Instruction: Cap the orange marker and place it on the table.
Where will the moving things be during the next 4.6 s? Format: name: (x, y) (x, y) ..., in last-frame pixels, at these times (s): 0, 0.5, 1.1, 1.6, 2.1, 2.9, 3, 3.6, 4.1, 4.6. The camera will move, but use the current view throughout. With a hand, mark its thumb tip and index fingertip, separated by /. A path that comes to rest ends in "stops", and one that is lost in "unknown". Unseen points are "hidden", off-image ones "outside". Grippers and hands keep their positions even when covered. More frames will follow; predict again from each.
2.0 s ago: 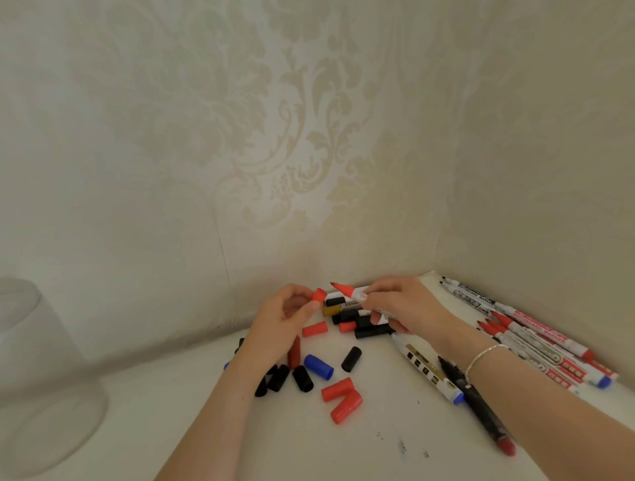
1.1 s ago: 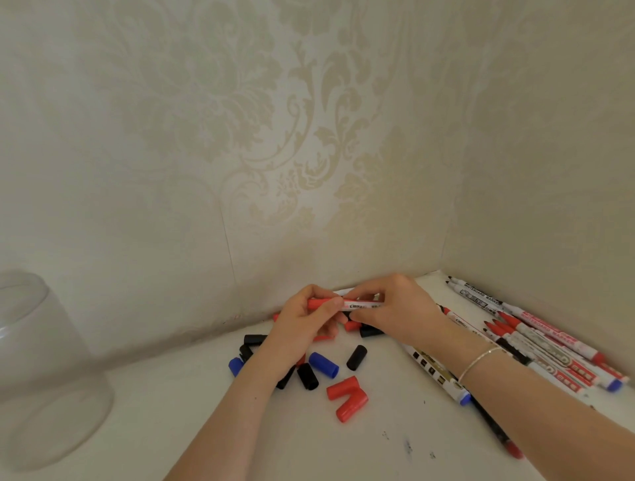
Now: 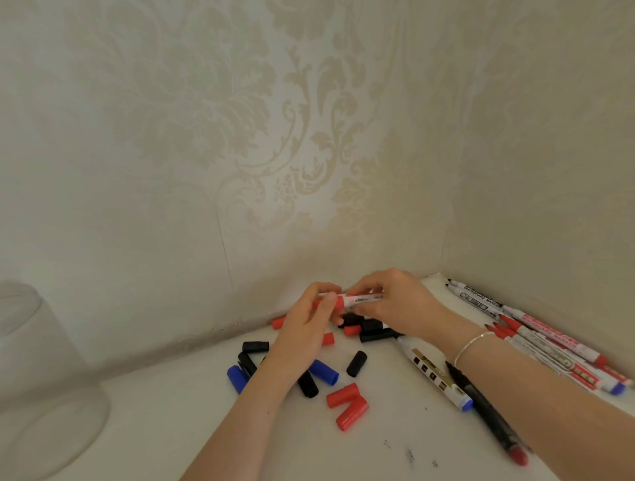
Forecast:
white marker with orange-red tip: (365, 299) (373, 302) (370, 293) (369, 292) (380, 289) stops
orange-red cap: (327, 301) (347, 305) (350, 296) stops
short orange-red cap: (326, 339) (323, 338) (328, 337) (338, 332) (427, 301) (453, 311) (445, 308) (396, 298) (394, 303) (384, 301)
white marker with orange-red tip: (471, 332) (471, 332) (471, 332) (471, 332) (471, 332) (481, 320) (482, 296) (440, 297) (429, 299) (425, 294)
left hand: (333, 292)/(343, 292) (333, 326)/(334, 320) (338, 330)/(339, 323) (347, 325)/(347, 317) (413, 298)/(416, 297) (438, 308)/(439, 305) (431, 307)/(432, 301) (392, 307)/(390, 290) (394, 307)/(399, 296) (386, 302)/(395, 298)
right hand: (348, 305)/(344, 301) (378, 301)/(363, 290) (381, 298)/(363, 283) (382, 292)/(366, 279) (481, 310)/(472, 294) (481, 315)/(485, 321) (484, 296)/(481, 299) (454, 300)/(451, 293) (441, 303)/(429, 295) (440, 299)/(416, 291)

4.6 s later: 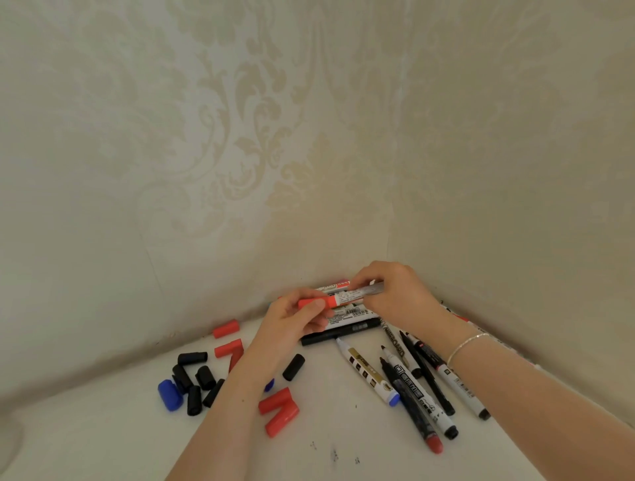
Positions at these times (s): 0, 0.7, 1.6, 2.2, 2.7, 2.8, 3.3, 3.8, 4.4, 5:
short orange-red cap: (312, 303) (308, 308) (310, 315) (300, 347) (276, 357) (279, 355) (288, 336) stops
white marker with orange-red tip: (357, 294) (348, 295) (350, 323) (344, 365) (351, 348) (348, 349) (343, 347) (335, 351) (300, 340) (301, 325)
orange-red cap: (275, 401) (275, 401) (275, 401) (275, 401) (275, 401) (275, 401) (276, 405) (273, 348) (260, 337) (270, 324)
left hand: (320, 304)/(330, 299) (327, 302)/(331, 304) (311, 312)/(327, 311) (297, 367)/(305, 351) (267, 375)/(271, 365) (273, 371)/(274, 362) (293, 393)/(282, 391) (290, 359)/(280, 345) (285, 333)/(286, 337) (296, 319)/(297, 324)
right hand: (371, 298)/(346, 292) (329, 302)/(322, 300) (357, 320)/(346, 311) (309, 362)/(304, 366) (327, 343)/(328, 354) (333, 344)/(326, 345) (331, 344)/(320, 336) (341, 358)/(318, 349) (294, 343)/(290, 336) (296, 331)/(298, 326)

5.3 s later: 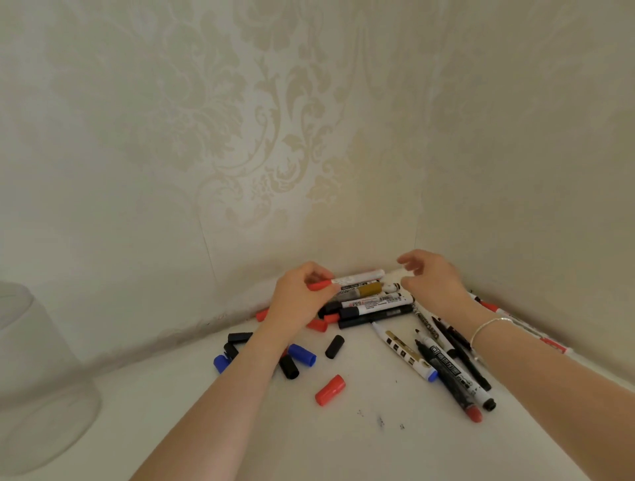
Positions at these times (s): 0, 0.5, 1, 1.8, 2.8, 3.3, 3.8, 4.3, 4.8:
short orange-red cap: (316, 324) (316, 324) (316, 324) (314, 325) (317, 302) (315, 292) (287, 307) (322, 333) (322, 333)
white marker with orange-red tip: (355, 279) (369, 293) (372, 292) (362, 296) (362, 296) (362, 296) (362, 296) (362, 296) hidden
orange-red cap: (319, 285) (340, 298) (337, 299) stops
wide orange-red cap: (329, 390) (329, 390) (329, 390) (329, 390) (329, 390) (329, 390) (329, 390) (330, 391) (324, 291)
thick white marker with orange-red tip: hidden hidden hidden (482, 325) (358, 300) (356, 294) (361, 303) (376, 292) (365, 289)
left hand: (337, 285)/(336, 278) (351, 291)/(347, 285) (340, 293)/(344, 289) (320, 325)/(323, 322) (323, 302)/(332, 298) (335, 294)/(338, 295) (310, 307)/(311, 300) (346, 394)/(325, 377) (329, 302)/(328, 294)
right hand: (405, 279)/(395, 257) (402, 301)/(386, 286) (460, 314)/(467, 312) (459, 310)/(466, 309) (345, 302)/(337, 295) (338, 299)/(342, 294) (354, 305)/(358, 300) (365, 293)/(371, 291) (357, 292)/(353, 283)

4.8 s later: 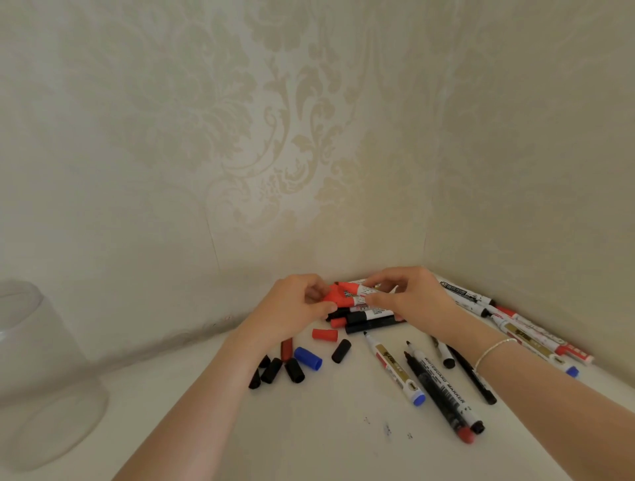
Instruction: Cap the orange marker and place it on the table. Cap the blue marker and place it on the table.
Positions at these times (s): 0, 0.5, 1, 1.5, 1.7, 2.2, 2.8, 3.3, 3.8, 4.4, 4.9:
wide orange-red cap: (331, 294) (335, 298) (337, 300) (342, 306) (347, 313) (341, 292) hidden hidden (351, 317) stops
thick white marker with orange-red tip: (373, 293) (374, 302) (373, 300) (373, 305) (378, 313) (376, 291) (383, 298) (389, 306) (389, 306) hidden hidden
white marker with orange-red tip and red label: hidden hidden hidden hidden hidden hidden (501, 341) (501, 341) (479, 309) (367, 309) (361, 287)
white marker with orange-red tip and red label: hidden hidden hidden hidden hidden hidden (487, 344) (487, 344) (470, 323) (369, 330) (352, 304)
orange-red cap: (274, 315) (274, 315) (274, 315) (274, 315) (274, 315) (274, 315) (274, 315) (274, 315) (274, 315) (277, 313) (293, 300)
left hand: (336, 305)/(335, 297) (338, 301)/(343, 291) (344, 306)/(351, 289) (351, 313)/(356, 296) (361, 319)/(366, 303) (351, 286)/(353, 273) (356, 282)/(356, 270) (371, 300)/(369, 295) (336, 289)/(340, 287) (270, 302)/(278, 294) (296, 300)/(302, 293)
right hand: (365, 296)/(361, 287) (361, 304)/(356, 295) (360, 306)/(353, 295) (358, 310)/(359, 303) (362, 315)/(363, 310) (424, 307)/(413, 287) (489, 317)/(480, 304) (483, 342)/(482, 341) (459, 325)/(468, 307) (353, 336)/(350, 326) (340, 301)/(341, 301)

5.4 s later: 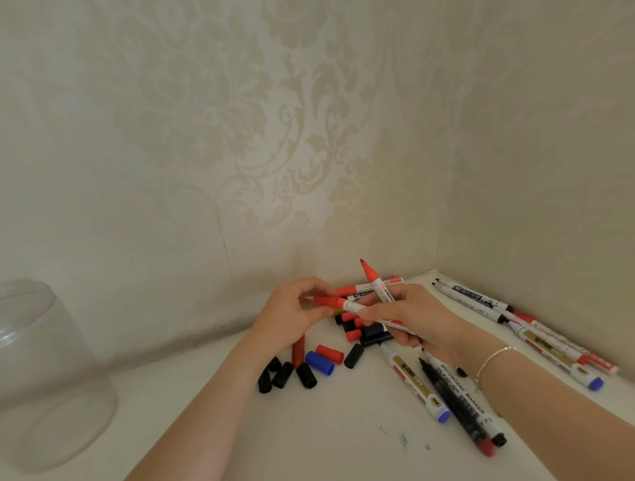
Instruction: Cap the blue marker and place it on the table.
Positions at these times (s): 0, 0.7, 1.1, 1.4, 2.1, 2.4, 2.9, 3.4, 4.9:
white marker with orange-red tip and red label: (383, 293) (392, 283) (390, 287) (403, 282) (376, 304) (369, 301) (365, 295) (372, 290) (379, 285)
white marker with orange-red tip and red label: (375, 316) (383, 313) (381, 318) (391, 308) (365, 328) (362, 322) (356, 321) (356, 317) (389, 315)
orange-red cap: (325, 301) (337, 304) (335, 298) (334, 294) (332, 284) (342, 288) (335, 279) (345, 274) (344, 297)
left hand: (334, 309)/(338, 295) (361, 300)/(355, 311) (359, 303)/(360, 313) (318, 299)/(324, 304) (332, 260)/(335, 284) (356, 269)/(350, 294) (366, 275)/(351, 288) (375, 277)/(363, 285) (341, 315)/(343, 315)
right hand: (359, 314)/(356, 308) (365, 315)/(363, 311) (366, 321)/(364, 321) (378, 311)/(375, 310) (356, 332)/(359, 324) (348, 326)/(357, 320) (354, 328)/(361, 316) (355, 321)/(372, 314) (387, 325)/(389, 323)

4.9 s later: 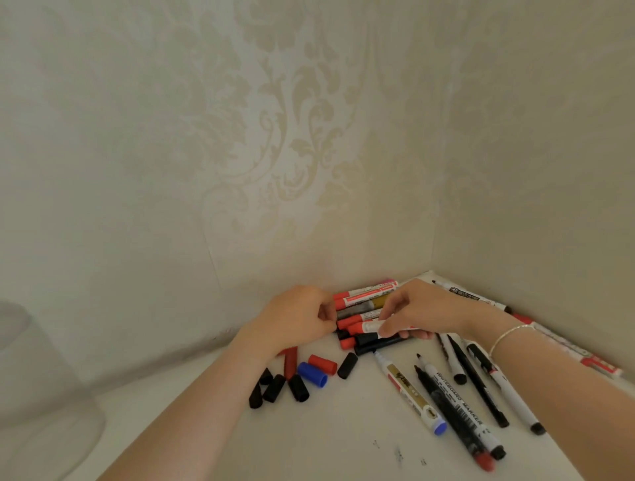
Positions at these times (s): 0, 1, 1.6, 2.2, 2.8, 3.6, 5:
short orange-red cap: (322, 364) (329, 368) (318, 315) (321, 319) (325, 302) (350, 310) (342, 321)
white marker with orange-red tip and red label: (379, 325) (364, 323) (364, 323) (361, 317) (357, 301) (386, 302) (370, 313)
white and gold marker with blue end: (411, 394) (411, 394) (411, 394) (411, 394) (411, 394) (411, 394) (401, 365)
left hand: (334, 323)/(335, 323) (332, 366)/(328, 358) (322, 321)/(329, 309) (328, 320)/(337, 310) (341, 302)/(342, 307) (368, 301)/(366, 291) (314, 375)/(320, 363)
right hand: (379, 333)/(383, 331) (365, 330)/(364, 321) (376, 331)/(371, 322) (354, 326)/(350, 316) (345, 308)/(341, 301) (414, 309)/(394, 292) (368, 343)/(380, 334)

